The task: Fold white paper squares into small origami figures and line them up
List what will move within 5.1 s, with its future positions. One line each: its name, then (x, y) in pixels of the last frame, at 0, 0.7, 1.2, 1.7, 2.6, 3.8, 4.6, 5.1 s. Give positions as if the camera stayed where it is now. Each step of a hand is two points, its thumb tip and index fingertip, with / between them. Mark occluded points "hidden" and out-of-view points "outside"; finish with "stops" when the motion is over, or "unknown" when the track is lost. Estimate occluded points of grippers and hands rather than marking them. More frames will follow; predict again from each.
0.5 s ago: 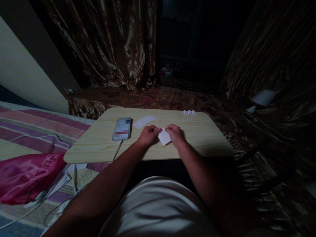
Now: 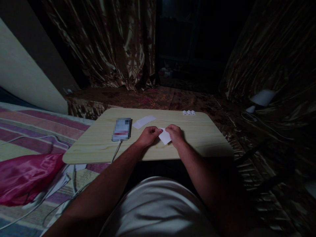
white folded origami paper: (164, 136) (158, 133) (159, 135) (161, 135) (158, 134) (162, 141) (162, 137) (160, 134)
left hand: (162, 131)/(159, 135) (156, 126)/(155, 128) (161, 131)/(159, 129) (161, 131)/(160, 132) (157, 128)/(157, 129) (160, 133)/(159, 135) (160, 131)/(159, 133) (158, 129)/(157, 130)

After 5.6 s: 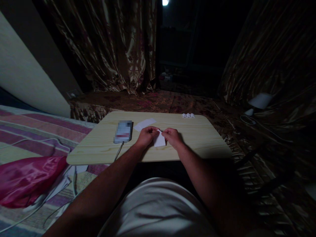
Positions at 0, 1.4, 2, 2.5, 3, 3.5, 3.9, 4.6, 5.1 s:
white folded origami paper: (159, 139) (162, 128) (159, 132) (160, 132) (159, 134) (160, 136) (158, 134) stops
right hand: (163, 133)/(163, 134) (164, 130)/(166, 132) (166, 128)/(165, 132) (162, 133)/(161, 131) (162, 133)/(158, 130) stops

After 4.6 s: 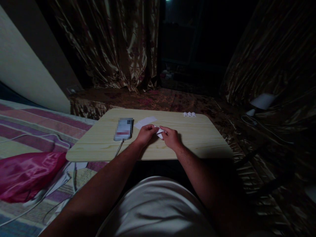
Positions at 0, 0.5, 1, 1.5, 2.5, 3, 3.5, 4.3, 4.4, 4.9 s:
right hand: (163, 132)/(159, 126) (163, 132)/(160, 126) (165, 131)/(161, 126) (163, 130)/(161, 127) (164, 131)/(163, 124) (163, 133)/(163, 133) unknown

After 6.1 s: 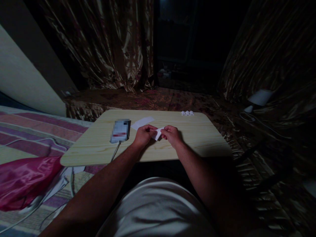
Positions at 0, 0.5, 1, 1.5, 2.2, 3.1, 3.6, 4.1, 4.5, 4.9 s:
left hand: (158, 132)/(157, 129) (158, 132)/(157, 130) (157, 132)/(156, 129) (158, 132)/(157, 130) (157, 132)/(156, 130) (156, 131)/(155, 128) (155, 130)/(154, 128) (154, 130)/(153, 127) stops
right hand: (161, 130)/(163, 132) (163, 129)/(164, 130) (165, 127)/(165, 129) (162, 129)/(163, 132) (163, 127)/(164, 130) (157, 133)/(160, 135) (157, 134)/(159, 136) (157, 135)/(158, 137) stops

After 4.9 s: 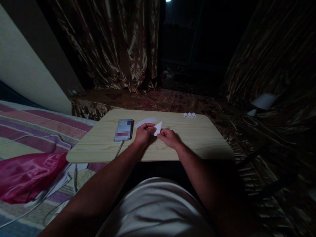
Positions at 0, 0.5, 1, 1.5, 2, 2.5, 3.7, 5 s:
left hand: (156, 129)/(154, 126) (159, 131)/(157, 127) (152, 127)/(149, 124) (157, 129)/(156, 126) (159, 133)/(160, 130) (158, 130)/(157, 129) (160, 133)/(161, 129) (158, 130)/(158, 129)
right hand: (158, 135)/(159, 136) (158, 136)/(159, 138) (159, 136)/(161, 139) (162, 133)/(162, 135) (160, 134)/(160, 136) (160, 134)/(160, 137) (163, 132)/(164, 132) (164, 130)/(165, 131)

